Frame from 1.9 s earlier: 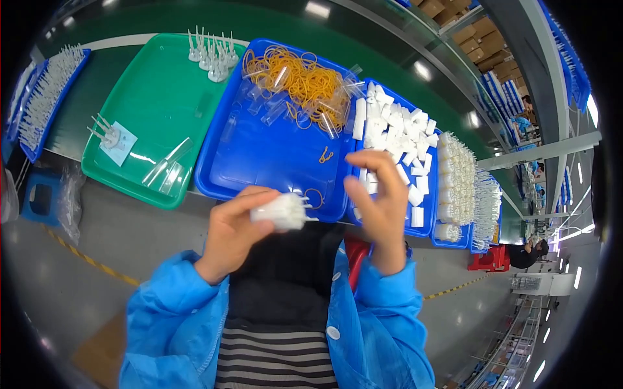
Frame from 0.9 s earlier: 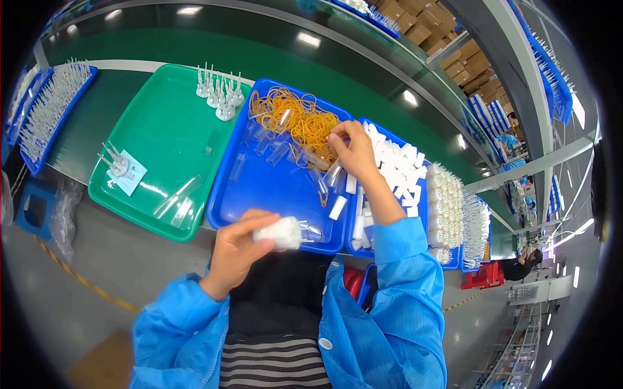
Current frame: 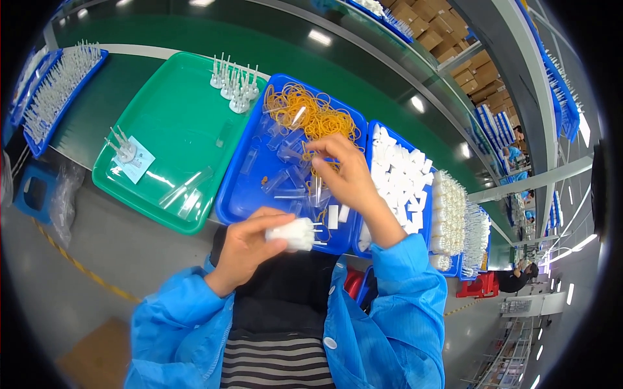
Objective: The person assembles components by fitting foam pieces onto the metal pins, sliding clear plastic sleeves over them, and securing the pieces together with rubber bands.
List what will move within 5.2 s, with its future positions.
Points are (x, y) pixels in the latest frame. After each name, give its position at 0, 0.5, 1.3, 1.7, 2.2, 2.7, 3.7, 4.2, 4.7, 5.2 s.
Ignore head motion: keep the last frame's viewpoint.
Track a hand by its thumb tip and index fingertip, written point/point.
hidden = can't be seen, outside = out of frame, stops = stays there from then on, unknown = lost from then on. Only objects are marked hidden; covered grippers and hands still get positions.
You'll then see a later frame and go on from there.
pin holder with white foam pieces: (293, 234) (290, 237) (290, 233) (320, 239) (327, 239) (329, 249) (330, 247) (327, 243) (328, 244) (325, 239)
clear plastic sleeve: hidden hidden (359, 181) (365, 236) (372, 248) (372, 251) (375, 250) (361, 253) (356, 252) (355, 247)
left hand: (286, 244)/(294, 218) (285, 247)/(292, 220) (290, 249)/(290, 219) (318, 257)/(327, 236) (325, 256)/(332, 239) (332, 263)/(338, 245) (335, 261)/(336, 243) (330, 258)/(333, 241) (331, 258)/(334, 245) (327, 252)/(331, 241)
right hand: (318, 162)/(312, 145) (275, 135)/(271, 116) (383, 182)/(382, 170) (384, 239)/(372, 229) (395, 244)/(373, 240) (392, 242)/(371, 243) (392, 246)/(387, 242) (377, 251)/(373, 240) (372, 254)/(373, 244) (363, 248)/(372, 237)

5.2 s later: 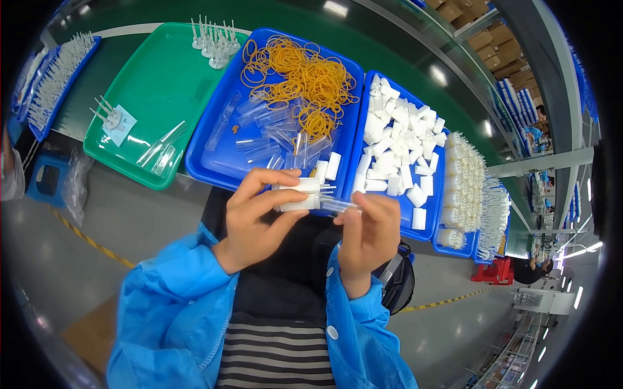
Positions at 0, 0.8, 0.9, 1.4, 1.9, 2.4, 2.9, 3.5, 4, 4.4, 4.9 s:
pin holder with white foam pieces: (299, 194) (292, 192) (298, 190) (304, 187) (260, 173) (257, 183) (264, 184) (263, 192) stops
clear plastic sleeve: (336, 205) (326, 203) (324, 196) (316, 183) (269, 177) hidden hidden hidden hidden hidden hidden
clear plastic sleeve: hidden hidden hidden hidden hidden (309, 150) (308, 190) (318, 188) (308, 204) (305, 204) (301, 200)
left hand: (304, 210)/(305, 195) (298, 209)/(304, 196) (299, 210)/(306, 190) (297, 207)/(294, 176) (255, 192)/(249, 161) (252, 201)/(248, 176) (265, 209)/(268, 184) (267, 211)/(266, 186) (272, 211)/(269, 185) (274, 211)/(270, 186) (270, 208)/(271, 193)
right hand: (347, 207)/(358, 194) (344, 204)/(349, 189) (342, 194)/(350, 178) (291, 203)/(342, 167) (340, 181)/(361, 161) (312, 157)/(312, 133) (303, 189)/(304, 160) (345, 190)/(334, 173) (331, 202)/(331, 186) (330, 203)/(326, 187) (324, 202)/(322, 187)

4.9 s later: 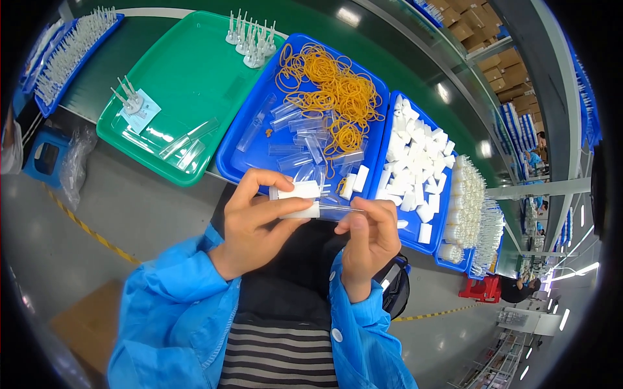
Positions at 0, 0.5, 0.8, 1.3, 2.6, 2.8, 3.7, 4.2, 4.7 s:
pin holder with white foam pieces: (297, 199) (294, 192) (296, 195) (302, 191) (288, 189) (295, 193) (304, 196) stops
clear plastic sleeve: (335, 209) (330, 204) (330, 203) (335, 192) hidden hidden hidden hidden hidden
clear plastic sleeve: hidden hidden hidden hidden (351, 179) (356, 181) (357, 205) (351, 214) (343, 212)
left hand: (303, 215)/(309, 201) (302, 210)/(305, 193) (303, 213)/(307, 201) (303, 210)/(307, 180) (283, 208)/(275, 193) (293, 215)/(286, 201) (306, 213)/(306, 192) (311, 217)/(312, 194) (311, 217)/(313, 195)
right hand: (356, 213)/(356, 199) (340, 207)/(348, 193) (343, 206)/(347, 193) (332, 198)/(356, 177) (345, 185)/(356, 179) (350, 192)/(361, 174) (369, 220)/(358, 192) (383, 207)/(378, 202) (372, 205)/(366, 202)

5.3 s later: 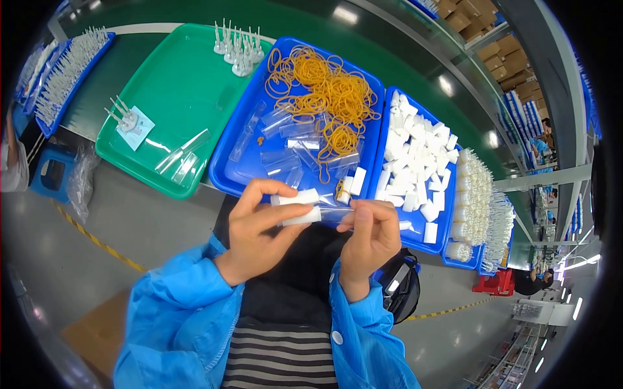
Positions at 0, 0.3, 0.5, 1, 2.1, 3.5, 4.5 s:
pin holder with white foam pieces: (299, 207) (309, 204) (311, 202) (311, 201) (269, 189) (288, 194) (287, 194)
clear plastic sleeve: (336, 214) (336, 205) (335, 195) (330, 188) hidden hidden hidden
clear plastic sleeve: hidden hidden hidden hidden (338, 163) (331, 200) (321, 203)
left hand: (304, 220)/(309, 204) (311, 226)/(316, 201) (308, 219)/(314, 191) (306, 219)/(307, 191) (271, 205)/(265, 179) (294, 213)/(295, 194) (296, 212)/(295, 192)
right hand: (362, 208)/(359, 205) (344, 197)/(359, 181) (291, 216)/(361, 169) (295, 216)/(348, 173) (322, 170)/(331, 158) (345, 207)/(350, 187) (338, 210)/(349, 199)

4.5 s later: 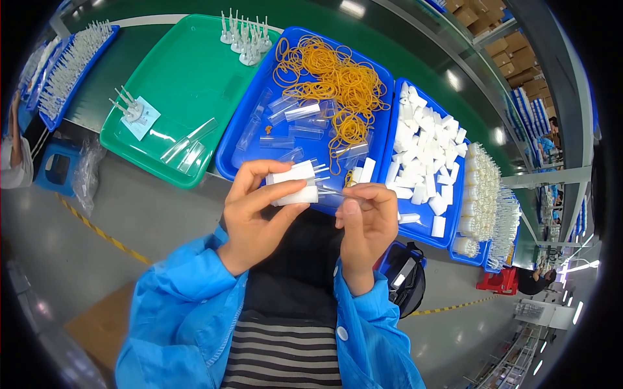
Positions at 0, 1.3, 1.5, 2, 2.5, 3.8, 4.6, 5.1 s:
pin holder with white foam pieces: (294, 185) (306, 182) (260, 161) (236, 150) (272, 169) (289, 187) (301, 191) (312, 190)
clear plastic sleeve: (329, 194) (314, 184) hidden hidden hidden hidden hidden hidden
clear plastic sleeve: hidden hidden hidden (291, 159) (321, 185) (329, 198) (324, 193) (319, 192)
left hand: (303, 204)/(303, 183) (304, 201)/(294, 164) (258, 181)/(245, 152) (232, 171)/(219, 144) (278, 188)/(273, 166) (297, 204)/(296, 184) (308, 213)/(305, 182) (314, 215)/(302, 178)
right hand: (347, 202)/(358, 190) (293, 198)/(331, 166) (296, 176)/(320, 147) (292, 162)/(291, 148) (311, 195)/(318, 173) (346, 203)/(354, 188) (340, 194)/(359, 176) (297, 207)/(341, 174)

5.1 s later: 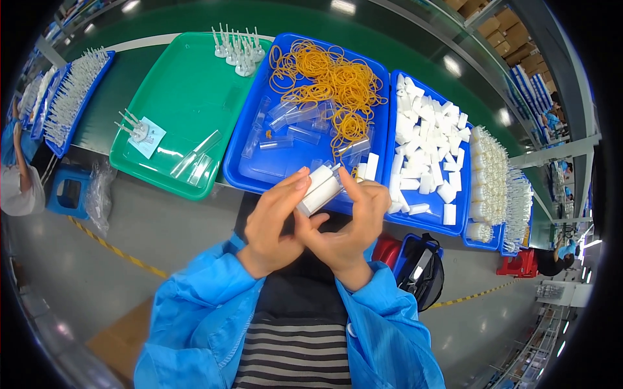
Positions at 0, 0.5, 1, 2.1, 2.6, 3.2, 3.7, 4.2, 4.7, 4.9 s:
pin holder with white foam pieces: (317, 190) (313, 191) (301, 161) (290, 141) (288, 141) (334, 179) (449, 219) (486, 233) (501, 233) (501, 233)
yellow rubber band: hidden hidden hidden (377, 123) (319, 173) (335, 183) (421, 213) hidden hidden hidden
left hand: (322, 214)/(305, 179) (309, 222)/(308, 159) (302, 207)/(299, 136) (287, 162)/(284, 135) (256, 148)/(278, 126) (320, 202)/(324, 175) (380, 224)/(379, 177) (377, 229)/(384, 199) (216, 80)/(210, 67) (237, 83)/(229, 69)
right hand: (305, 208)/(343, 172) (319, 219)/(332, 162) (305, 196)/(329, 148) (377, 116)/(377, 80) (346, 185)/(341, 171) (326, 207)/(338, 154) (406, 218)/(426, 197) (491, 232)/(490, 227) (437, 198)/(443, 189) (397, 196)/(400, 184)

